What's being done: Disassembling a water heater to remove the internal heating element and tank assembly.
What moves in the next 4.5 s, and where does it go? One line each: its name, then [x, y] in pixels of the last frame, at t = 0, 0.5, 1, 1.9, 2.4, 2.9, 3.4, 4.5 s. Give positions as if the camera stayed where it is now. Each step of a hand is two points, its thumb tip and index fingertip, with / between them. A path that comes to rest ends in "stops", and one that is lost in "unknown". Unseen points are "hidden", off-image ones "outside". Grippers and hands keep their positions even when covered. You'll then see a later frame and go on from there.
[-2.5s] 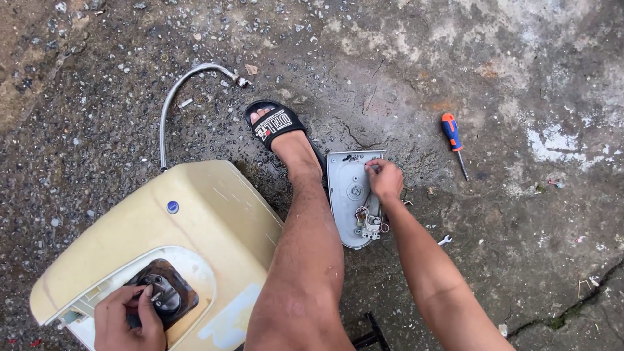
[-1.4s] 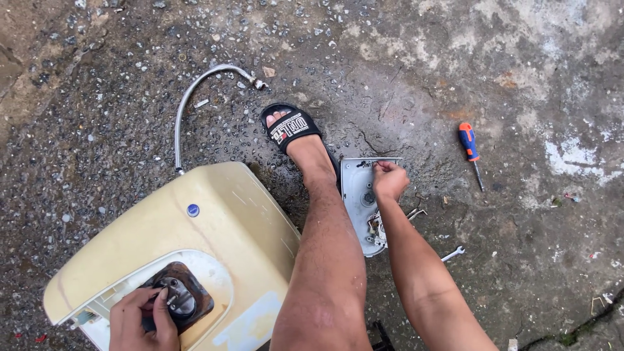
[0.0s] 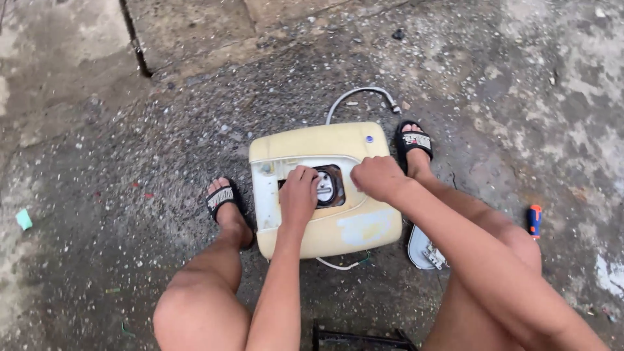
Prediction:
right hand: [361, 189]/[364, 186] [327, 183]/[321, 178] [328, 185]/[324, 186] [363, 191]/[365, 185] [326, 187]/[327, 183] [326, 184]/[331, 183] [413, 164]/[411, 145] [465, 260]/[474, 264]

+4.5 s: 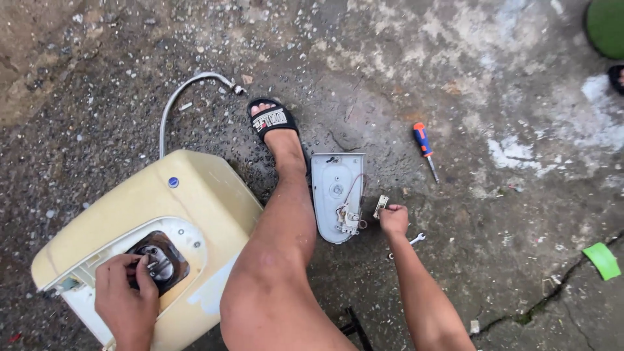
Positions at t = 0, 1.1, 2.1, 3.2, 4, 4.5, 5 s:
small metal clamp bracket: [380, 207] [167, 257] [167, 251] [163, 263] [166, 255] stops
heating element with round black flange: [156, 264] [171, 258] [169, 264] [169, 266] [164, 267] [161, 270] [165, 265]
left hand: [141, 260]/[137, 260] [154, 248]/[147, 249] [140, 248]/[144, 250] [153, 249]/[148, 252] [142, 250]/[144, 257] [136, 253]/[142, 262] [146, 252]/[144, 259]
right hand: [381, 210]/[391, 208] [158, 260]/[155, 258] [152, 256]/[148, 255] [161, 272]/[153, 259] [167, 267]/[159, 253] [170, 262]/[163, 252] [173, 246]/[173, 240]

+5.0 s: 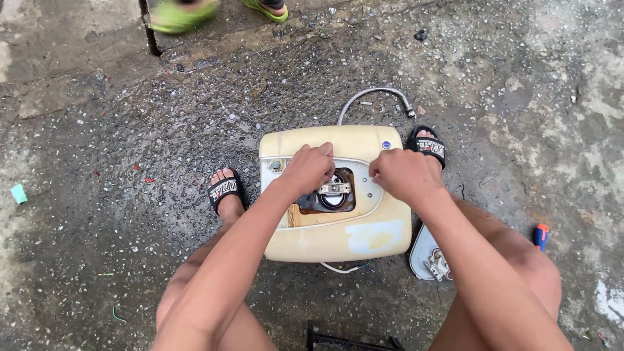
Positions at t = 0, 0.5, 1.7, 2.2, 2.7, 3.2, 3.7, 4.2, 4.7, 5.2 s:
small metal nut: [365, 179] hidden [340, 184] [336, 182] [332, 185] hidden hidden hidden hidden hidden
small metal nut: [370, 195] [370, 195] [370, 195] [370, 195] [370, 195] [370, 195] [363, 194] [338, 186] hidden hidden
right hand: [380, 182]/[379, 179] [368, 180]/[369, 179] [346, 188]/[346, 186] [343, 185]/[343, 185] [343, 190]/[337, 188] [379, 191]/[378, 187] [364, 195]/[366, 193] [345, 189]/[345, 184] [339, 190]/[334, 190] [338, 186]/[335, 189]

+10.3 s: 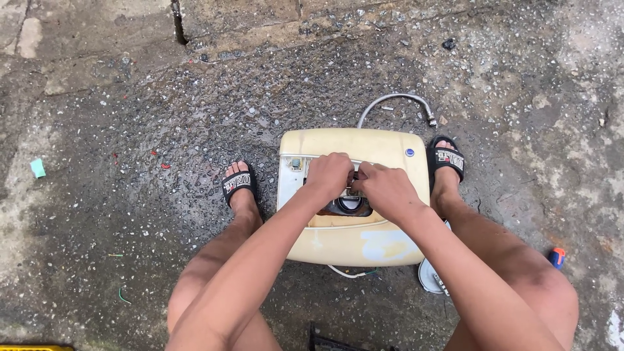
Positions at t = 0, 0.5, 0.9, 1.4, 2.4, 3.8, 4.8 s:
small metal clamp bracket: [350, 193] [355, 193] [356, 194] [369, 197] [369, 197] hidden hidden
left hand: [340, 177]/[341, 176] [343, 180]/[344, 183] [345, 181]/[348, 189] [359, 218]/[351, 188] [345, 220]/[327, 190] [353, 187]/[354, 182] [348, 190]/[356, 187]
right hand: [368, 184]/[364, 193] [373, 181]/[364, 190] [586, 256]/[580, 248] outside outside/[477, 347] [377, 174]/[370, 183] [373, 183]/[377, 185]

